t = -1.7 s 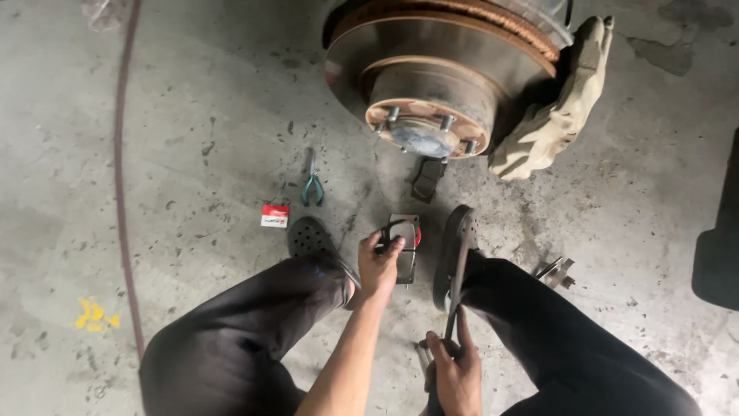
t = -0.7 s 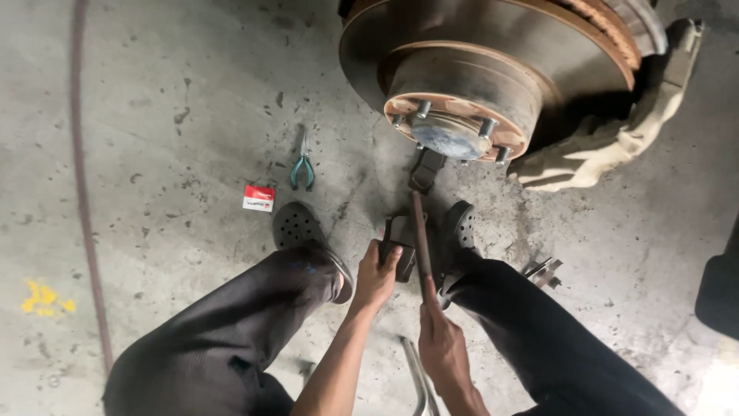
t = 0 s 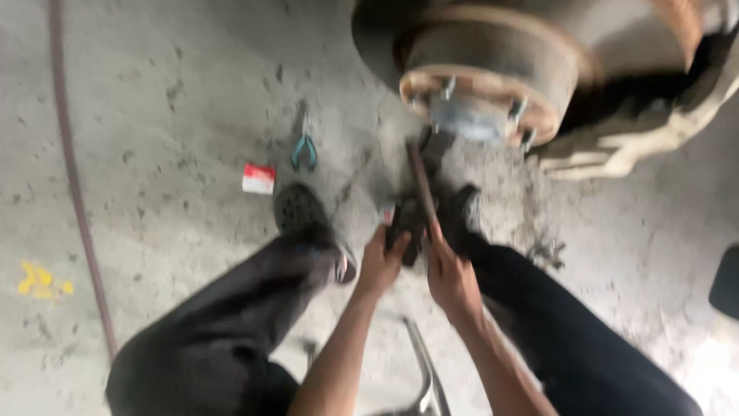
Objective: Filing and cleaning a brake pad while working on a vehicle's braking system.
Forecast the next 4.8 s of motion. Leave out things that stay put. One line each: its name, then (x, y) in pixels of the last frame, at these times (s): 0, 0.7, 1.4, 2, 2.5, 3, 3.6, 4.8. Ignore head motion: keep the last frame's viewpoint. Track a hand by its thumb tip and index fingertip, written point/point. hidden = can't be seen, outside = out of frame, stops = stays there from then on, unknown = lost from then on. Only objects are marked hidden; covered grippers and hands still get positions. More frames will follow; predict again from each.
long metal hand file with black handle: (434, 235) (427, 258) (436, 234) (428, 251) (434, 238) (430, 232) (426, 221) (484, 256)
left hand: (409, 240)/(401, 243) (407, 229)/(393, 233) (406, 235)/(398, 232) (404, 227)/(396, 223) (404, 240)/(397, 240) (404, 234)/(399, 220) (404, 232)/(391, 210) (385, 239)/(376, 228)
right hand: (434, 267)/(436, 238) (429, 271)/(439, 241) (431, 268)/(440, 240) (426, 265)/(432, 237) (435, 264)/(437, 233) (429, 265)/(428, 236) (432, 262)/(431, 231) (479, 277)/(492, 246)

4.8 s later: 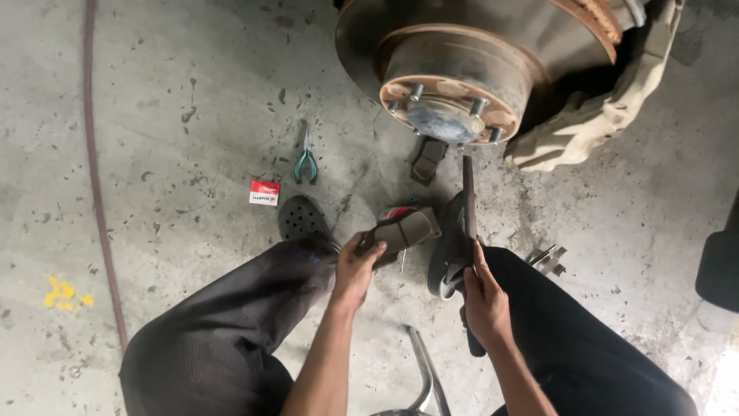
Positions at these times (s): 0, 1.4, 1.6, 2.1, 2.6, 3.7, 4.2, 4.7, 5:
long metal hand file with black handle: (471, 252) (426, 265) (428, 233) (424, 270) (420, 269) (452, 261) (414, 236) (417, 248) (418, 258)
dark grey brake pad: (403, 232) (407, 225) (406, 220) (410, 225) (412, 225) (408, 226) (418, 229) (415, 232) (422, 235)
left hand: (380, 242)/(372, 233) (397, 230)/(386, 233) (400, 237)/(389, 236) (399, 228)/(392, 227) (398, 232)/(394, 233) (393, 226)/(389, 224) (400, 229)/(393, 229) (397, 231)/(393, 227) (406, 242)/(400, 241)
right hand: (467, 272)/(479, 242) (424, 287)/(428, 257) (425, 280)/(426, 251) (420, 287)/(427, 256) (423, 284)/(435, 252) (451, 287)/(448, 259) (419, 265)/(416, 238) (419, 272)/(422, 241) (418, 285)/(425, 255)

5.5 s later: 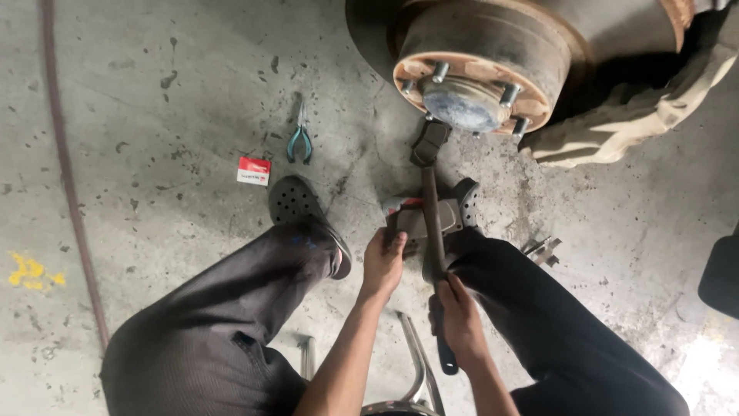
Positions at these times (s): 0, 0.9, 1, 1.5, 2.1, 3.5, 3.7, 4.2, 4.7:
long metal hand file with black handle: (438, 263) (447, 253) (430, 274) (436, 254) (417, 267) (443, 243) (428, 263) (432, 266) (471, 247)
left hand: (404, 232)/(406, 235) (404, 240)/(405, 241) (406, 228)/(404, 237) (405, 229)/(408, 229) (401, 220)/(407, 216) (405, 227)/(404, 229) (404, 221)/(405, 215) (405, 225)/(406, 219) (406, 226)/(405, 223)
right hand: (440, 284)/(428, 280) (437, 284)/(444, 255) (432, 286)/(442, 252) (437, 275)/(445, 243) (427, 278)/(427, 249) (429, 269)/(423, 252) (430, 273)/(436, 241) (436, 276)/(449, 241) (465, 260)/(475, 229)

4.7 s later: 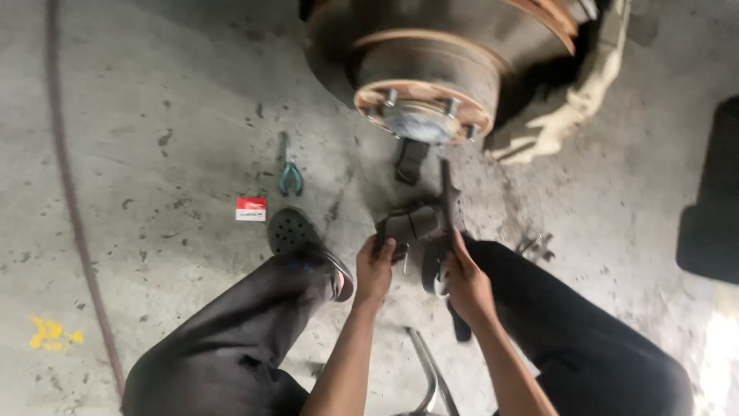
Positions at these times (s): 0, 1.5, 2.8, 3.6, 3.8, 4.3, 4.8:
long metal hand file with black handle: (454, 245) (433, 274) (424, 273) (435, 285) (436, 276) (435, 265) (435, 240)
left hand: (391, 235)/(392, 232) (397, 225)/(388, 213) (401, 223)/(391, 207) (398, 243)/(393, 244) (403, 243)/(395, 248) (399, 232)/(393, 231) (400, 234)/(398, 238)
right hand: (449, 257)/(455, 228) (430, 291)/(437, 261) (422, 282)/(431, 251) (442, 293)/(432, 290) (436, 291)/(442, 260) (433, 274)/(435, 244) (435, 265)/(433, 240)

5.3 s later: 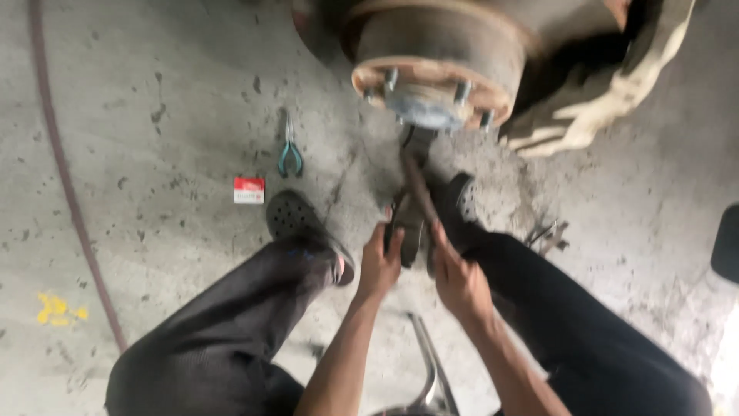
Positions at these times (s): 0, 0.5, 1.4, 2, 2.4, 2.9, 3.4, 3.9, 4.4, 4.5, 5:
long metal hand file with black handle: (439, 236) (439, 254) (427, 248) (424, 271) (428, 253) (426, 253) (425, 264) (438, 288) (429, 256) (424, 275) (438, 268)
left hand: (402, 234)/(396, 231) (400, 236)/(392, 227) (400, 240)/(395, 235) (403, 234)/(399, 232) (403, 242)/(397, 240) (400, 243)/(395, 242) (406, 252)/(404, 234) (399, 235)/(394, 236) (405, 251)/(404, 244) stops
right hand: (438, 272)/(435, 241) (434, 273)/(428, 246) (423, 288)/(425, 255) (425, 266)/(433, 236) (418, 281)/(429, 248) (420, 287)/(429, 253) (417, 291)/(428, 257) (432, 293)/(442, 265) (429, 280)/(436, 247) (429, 278)/(434, 247) (441, 269)/(436, 239)

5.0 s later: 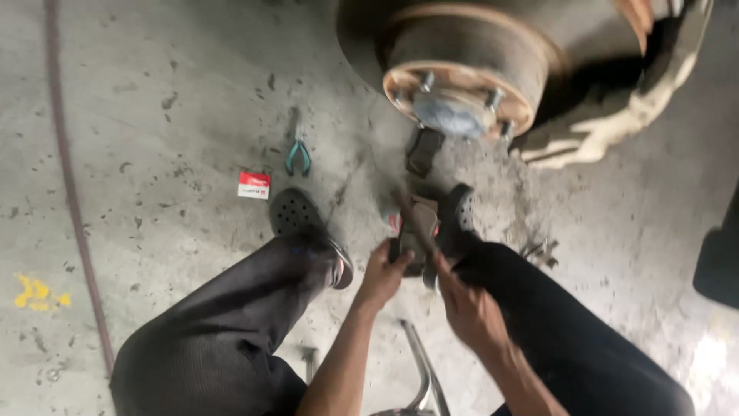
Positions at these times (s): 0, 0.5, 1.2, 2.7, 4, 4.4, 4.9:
long metal hand file with black handle: (442, 268) (439, 254) (441, 238) (484, 268) (434, 256) (433, 266) (436, 272)
left hand: (411, 247)/(410, 241) (409, 248)/(410, 241) (411, 251)/(408, 247) (408, 189)/(398, 179) (391, 235)/(394, 228) stops
right hand: (445, 269)/(442, 240) (444, 266)/(443, 235) (440, 271)/(430, 244) (481, 273)/(494, 252) (433, 282)/(435, 251) (421, 288)/(422, 255) (418, 290)/(424, 255)

